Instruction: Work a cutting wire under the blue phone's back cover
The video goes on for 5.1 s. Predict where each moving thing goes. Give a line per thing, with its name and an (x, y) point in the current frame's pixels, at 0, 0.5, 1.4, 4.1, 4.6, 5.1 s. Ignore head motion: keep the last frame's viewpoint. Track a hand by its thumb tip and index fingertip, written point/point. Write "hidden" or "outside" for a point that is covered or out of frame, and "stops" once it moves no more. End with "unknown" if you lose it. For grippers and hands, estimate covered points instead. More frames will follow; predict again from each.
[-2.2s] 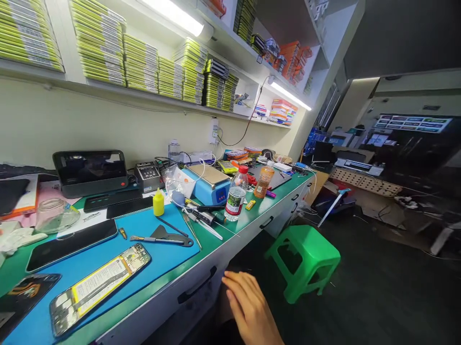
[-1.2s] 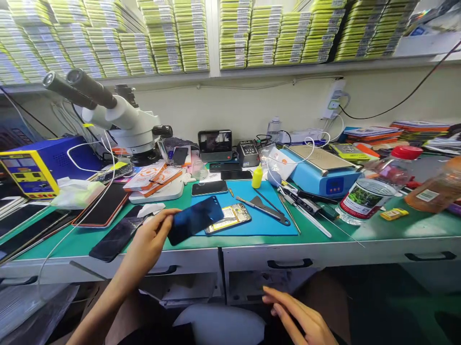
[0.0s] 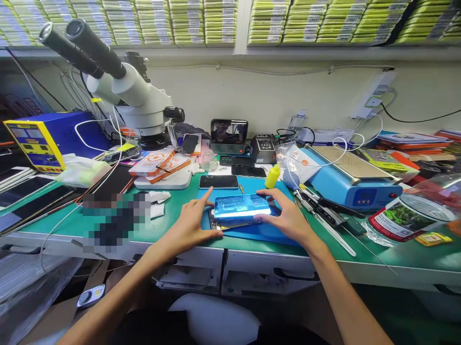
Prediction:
blue phone back cover: (242, 208) (227, 212) (224, 217) (221, 229) (221, 213) (225, 215)
phone body with yellow-edged battery: (236, 223) (236, 223) (236, 223) (219, 238) (221, 220) (223, 221)
left hand: (219, 233)/(212, 190) (208, 229)/(203, 190) (210, 233)/(209, 197) unknown
right hand: (254, 215)/(257, 193) (238, 217)/(240, 195) (238, 228)/(238, 203) (244, 207)/(247, 204) (244, 211)/(246, 210) (249, 213)/(248, 213)

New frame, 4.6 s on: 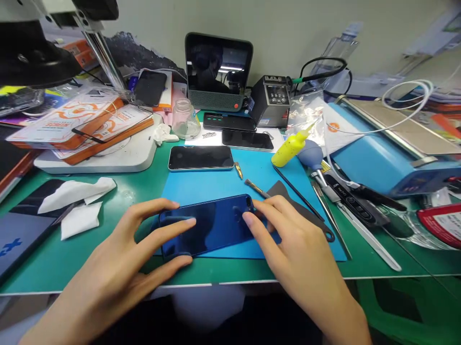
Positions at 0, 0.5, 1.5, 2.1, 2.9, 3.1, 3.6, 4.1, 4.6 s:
blue phone back cover: (207, 226) (212, 234) (224, 233) (226, 222) (228, 220) (226, 220) (221, 234) (222, 231) (219, 219)
phone body with yellow-edged battery: (207, 228) (212, 232) (224, 230) (225, 218) (226, 217) (225, 217) (222, 233) (223, 229) (221, 221)
left hand: (177, 255)/(188, 224) (168, 249)/(182, 233) (203, 235)/(212, 230) (207, 222)/(197, 215) (210, 220)/(200, 214) (210, 220)/(198, 216) (203, 233)/(191, 229) (207, 228)/(193, 223) (196, 212)/(175, 202)
right hand: (248, 216)/(248, 207) (257, 223)/(254, 219) (266, 234)/(261, 228) (264, 220)/(258, 215) (266, 219)/(260, 211) (264, 219)/(259, 213) (259, 233)/(258, 228) (260, 235)/(257, 231) (274, 235)/(266, 207)

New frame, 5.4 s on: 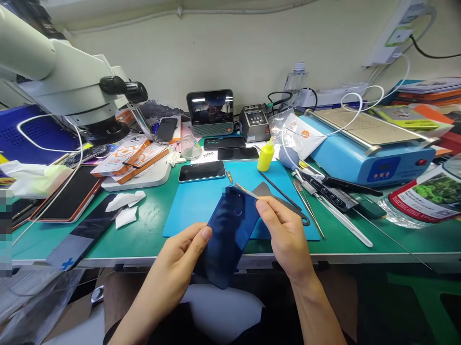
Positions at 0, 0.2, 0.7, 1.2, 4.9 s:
blue phone back cover: (229, 236) (222, 227) (227, 215) (227, 213) (187, 219)
phone body with yellow-edged battery: (229, 236) (222, 227) (227, 215) (227, 213) (188, 222)
left hand: (211, 225)/(204, 251) (208, 219)/(217, 233) (216, 208)/(225, 217) (222, 212)/(226, 207) (219, 310)/(240, 288)
right hand: (259, 199)/(249, 212) (247, 200)/(240, 220) (239, 209)/(252, 229) (220, 197)/(221, 200) outside/(224, 274)

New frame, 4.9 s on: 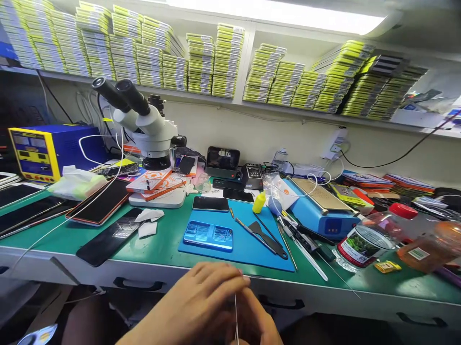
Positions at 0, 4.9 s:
blue phone back cover: (209, 236) (213, 311)
phone body with yellow-edged battery: (209, 238) (213, 311)
thin white elastic band: (236, 318) outside
left hand: (223, 312)/(245, 280) (204, 329)/(189, 289)
right hand: outside/(223, 291) outside/(252, 308)

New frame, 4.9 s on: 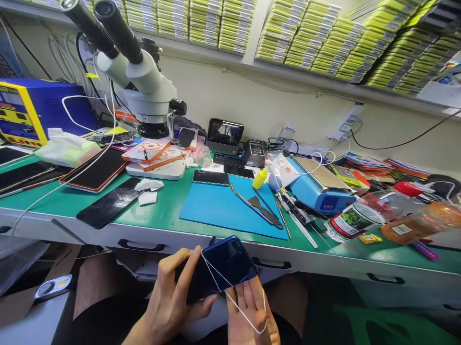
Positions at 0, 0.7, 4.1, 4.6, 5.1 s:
blue phone back cover: (218, 268) (215, 285) (200, 250) (169, 227) (138, 204)
phone body with yellow-edged battery: (218, 268) (215, 278) (200, 250) (169, 227) (138, 204)
thin white elastic band: (232, 299) (244, 290) (195, 255) (167, 230) (139, 205)
left hand: (208, 282)/(194, 249) (177, 283)/(209, 273) unknown
right hand: (271, 306)/(253, 267) (235, 286)/(225, 263) (213, 253)/(210, 254) unknown

